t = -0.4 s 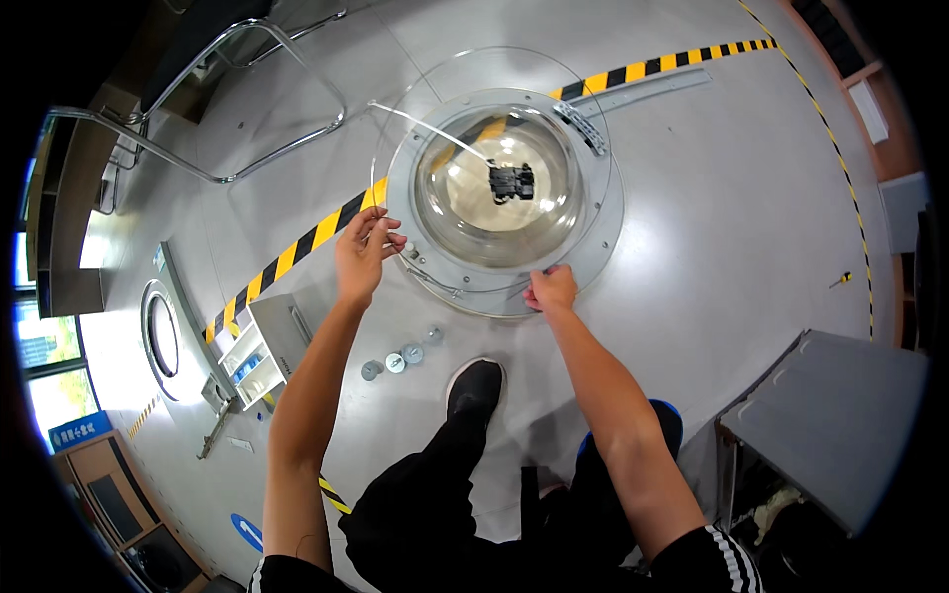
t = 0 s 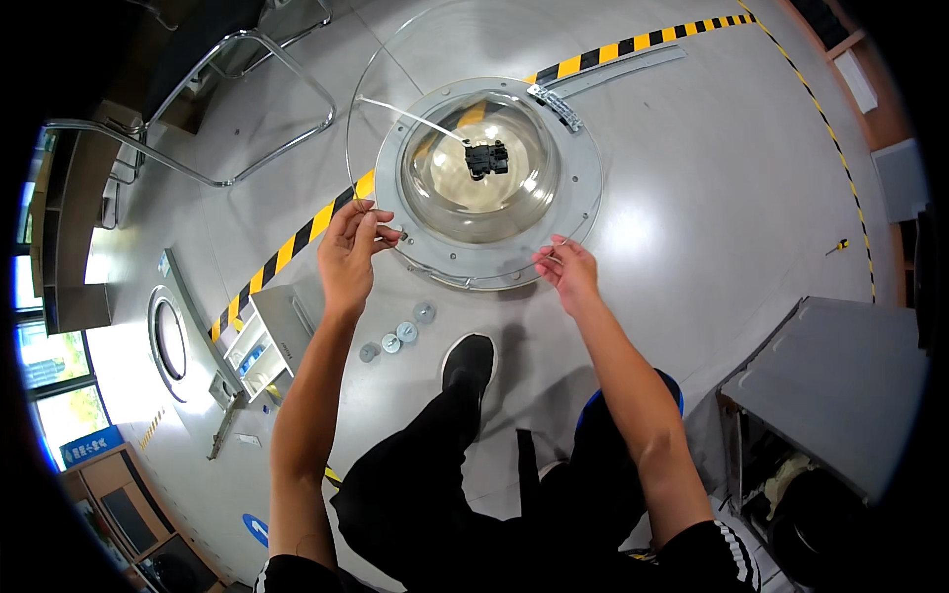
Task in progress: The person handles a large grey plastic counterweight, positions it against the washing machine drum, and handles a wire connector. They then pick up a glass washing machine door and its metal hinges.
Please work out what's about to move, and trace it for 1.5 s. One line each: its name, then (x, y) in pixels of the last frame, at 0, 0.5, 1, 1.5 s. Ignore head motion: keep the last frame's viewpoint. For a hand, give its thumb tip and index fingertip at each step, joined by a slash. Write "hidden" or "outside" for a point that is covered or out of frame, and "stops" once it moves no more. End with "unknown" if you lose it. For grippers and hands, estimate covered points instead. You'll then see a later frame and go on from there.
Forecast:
metal wire clamp ring with spring: (445, 277) (624, 346) (772, 439) (789, 467)
left hand: (371, 216)/(374, 205) (509, 276)/(530, 210) (771, 506)/(812, 482) (787, 486)/(793, 470)
right hand: (557, 244)/(555, 240) (773, 303)/(764, 283) (794, 427)/(794, 429) (786, 491)/(794, 482)

